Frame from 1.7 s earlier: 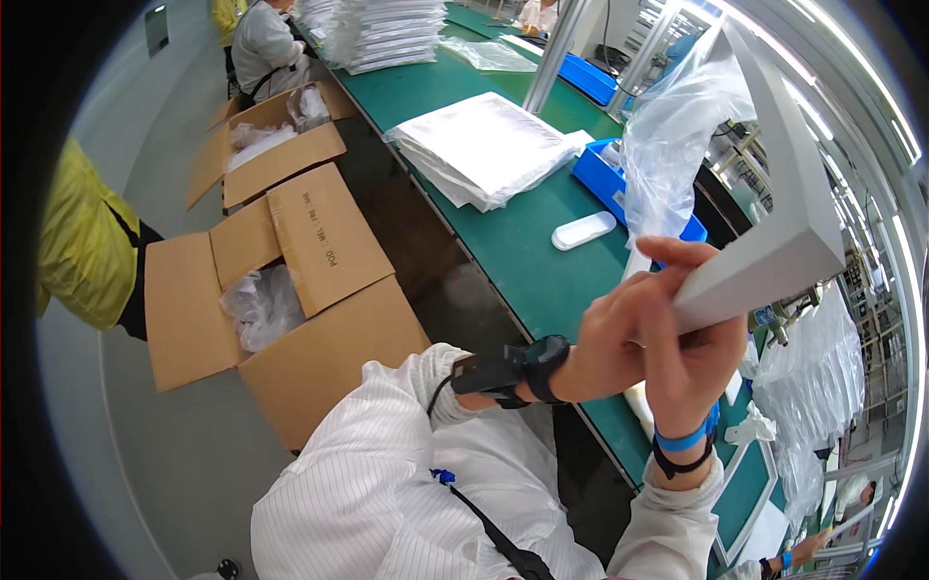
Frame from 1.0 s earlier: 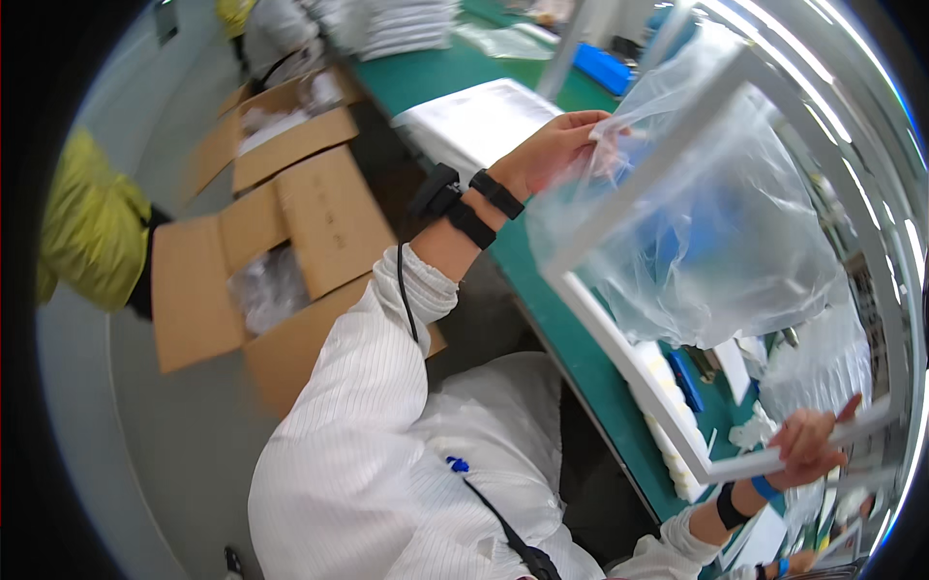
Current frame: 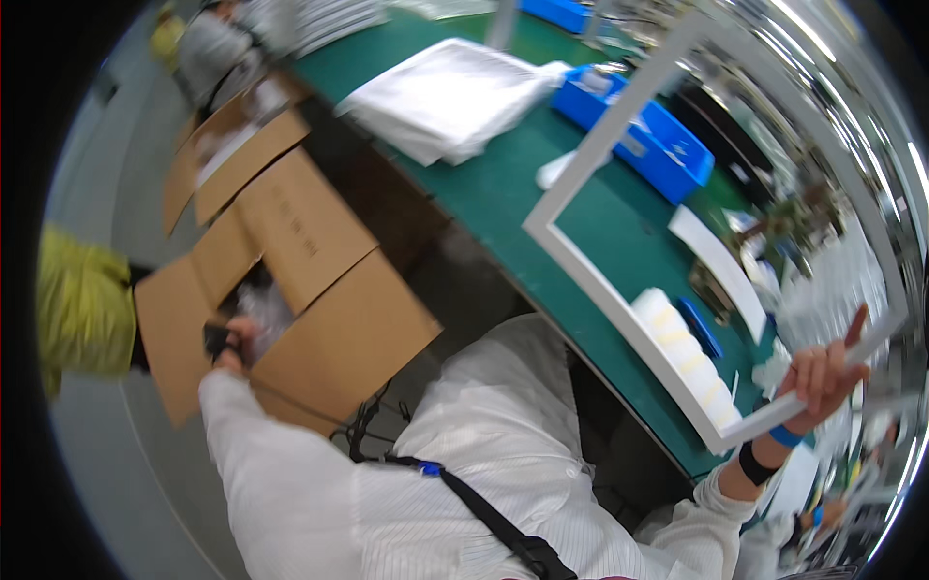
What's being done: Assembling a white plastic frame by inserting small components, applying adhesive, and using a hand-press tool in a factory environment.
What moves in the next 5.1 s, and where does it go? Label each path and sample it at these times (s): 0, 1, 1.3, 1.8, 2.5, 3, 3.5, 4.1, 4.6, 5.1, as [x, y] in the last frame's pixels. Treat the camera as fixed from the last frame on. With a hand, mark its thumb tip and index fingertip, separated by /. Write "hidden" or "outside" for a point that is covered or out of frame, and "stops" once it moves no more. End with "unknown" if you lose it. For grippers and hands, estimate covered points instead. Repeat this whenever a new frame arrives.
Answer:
white plastic frame: [718, 232] [698, 357] [686, 330] [682, 332] [684, 323] [683, 326] [688, 326] stops
clear plastic bag: [261, 307] [268, 290] [268, 290] [268, 290] hidden hidden hidden hidden hidden hidden
thin silver metal rod: [734, 386] [734, 386] [734, 386] [734, 386] hidden hidden hidden [725, 325] [711, 274] [685, 294]
blue pen-shaped tester: [698, 328] [698, 328] [698, 328] [698, 328] [698, 328] [698, 328] [698, 328] [698, 328] [741, 315] [742, 319]
left hand: [252, 314]/[252, 312] [691, 255]/[717, 259] [671, 247]/[695, 250] [656, 266]/[678, 268] [632, 366]/[678, 350] [631, 364]/[674, 347] [659, 372]/[686, 345] [763, 309]/[772, 308] [726, 261]/[736, 266] [711, 299]/[725, 300]
right hand: [868, 371]/[853, 310] [754, 456]/[778, 424] [740, 408]/[751, 387] [752, 421]/[756, 398] [694, 414]/[705, 402] [691, 415]/[701, 400] [729, 425]/[733, 421] [746, 354]/[744, 351] [736, 328]/[739, 308] [738, 333]/[743, 308]

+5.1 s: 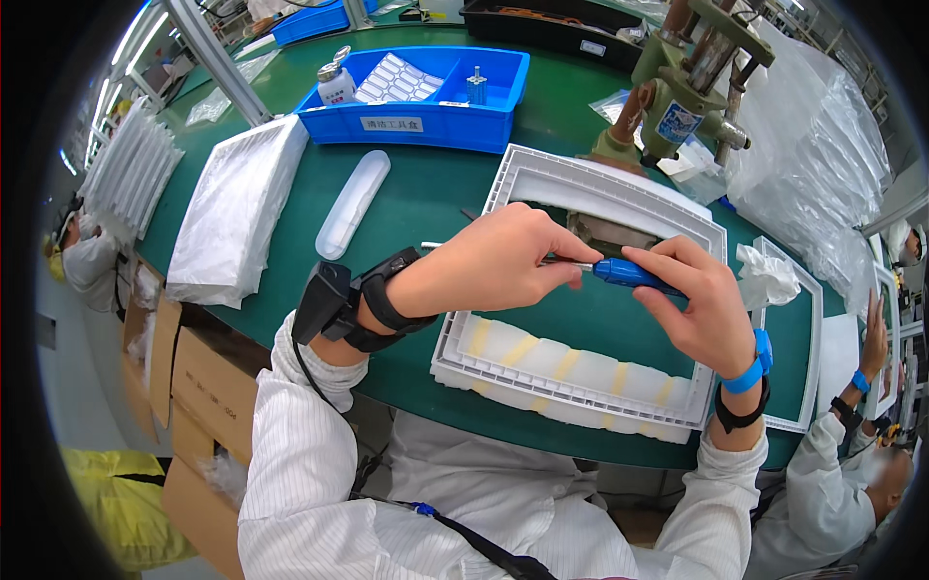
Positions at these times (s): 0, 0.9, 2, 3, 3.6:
thin silver metal rod: [559, 262] [561, 274] [621, 291] [586, 360] [586, 348]
left hand: [572, 274]/[602, 258] [578, 285]/[598, 273] [586, 288]/[624, 274] [581, 359]/[592, 346] [577, 351]/[586, 339]
right hand: [645, 293]/[634, 254] [641, 300]/[631, 268] [671, 306]/[655, 272] [637, 374]/[628, 346] [620, 357]/[623, 352]

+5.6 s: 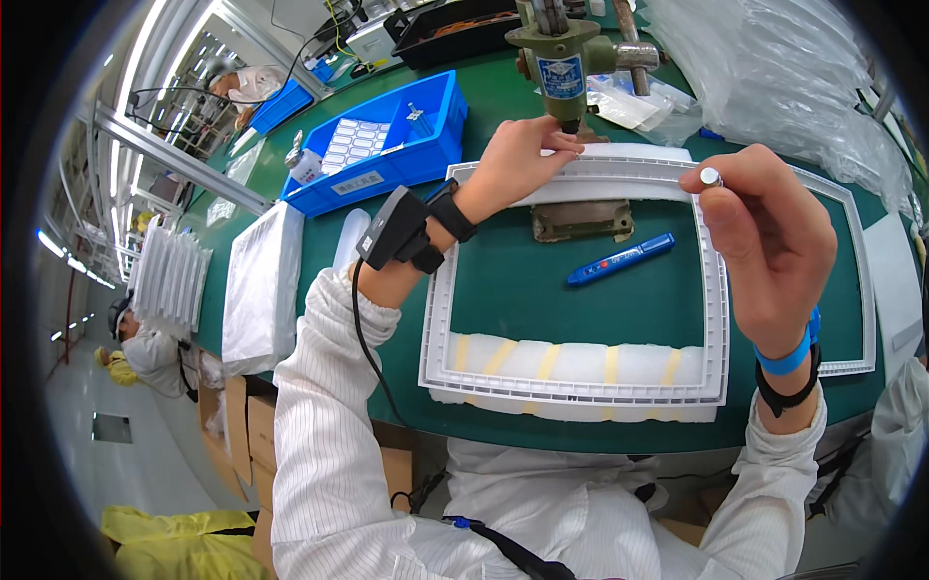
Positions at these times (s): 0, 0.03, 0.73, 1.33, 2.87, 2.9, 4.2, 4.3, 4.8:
thin silver metal rod: [711, 180] [711, 178] [736, 213] [723, 165] [578, 290] [577, 290] [573, 293] [575, 288] [615, 262]
left hand: [572, 150]/[561, 146] [572, 151]/[560, 146] [574, 154]/[565, 150] [571, 168]/[576, 158] [551, 297]/[584, 257] [550, 298]/[583, 258] [555, 282]/[582, 256] [555, 278]/[582, 255] [441, 216]/[457, 200]
right hand: [711, 195]/[704, 182] [713, 195]/[704, 180] [744, 189]/[713, 165] [729, 181]/[703, 162] [594, 296]/[591, 291] [593, 297]/[589, 292] [589, 298]/[584, 289] [588, 297]/[581, 285] [616, 266]/[604, 250]

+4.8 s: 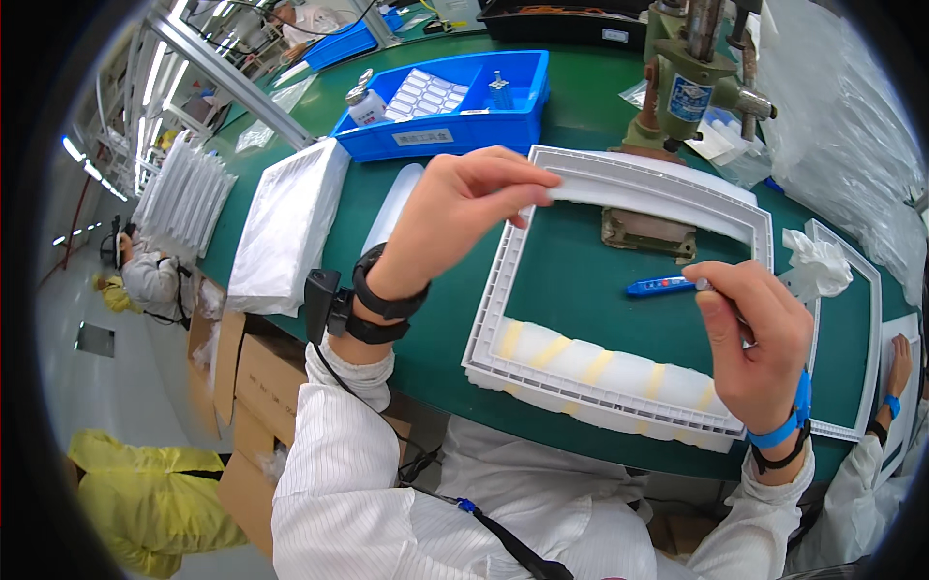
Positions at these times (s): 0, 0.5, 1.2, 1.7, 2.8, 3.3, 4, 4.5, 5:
thin silver metal rod: [707, 289] [690, 281] [693, 283] [693, 279] [658, 312] [649, 319] [645, 329] [647, 345] [650, 336]
left hand: [533, 195]/[553, 184] [501, 246]/[506, 236] [502, 241]/[507, 229] [500, 244]/[510, 231] [615, 319]/[661, 278] [613, 314]/[655, 291] [610, 319]/[660, 300] [611, 328]/[643, 312] [616, 316]/[629, 303]
right hand: [706, 292]/[701, 275] [691, 286]/[683, 272] [691, 288]/[690, 274] [691, 283]/[688, 270] [663, 322]/[660, 302] [653, 326]/[658, 310] [655, 339]/[658, 314] [651, 353]/[653, 336] [671, 345]/[663, 327]

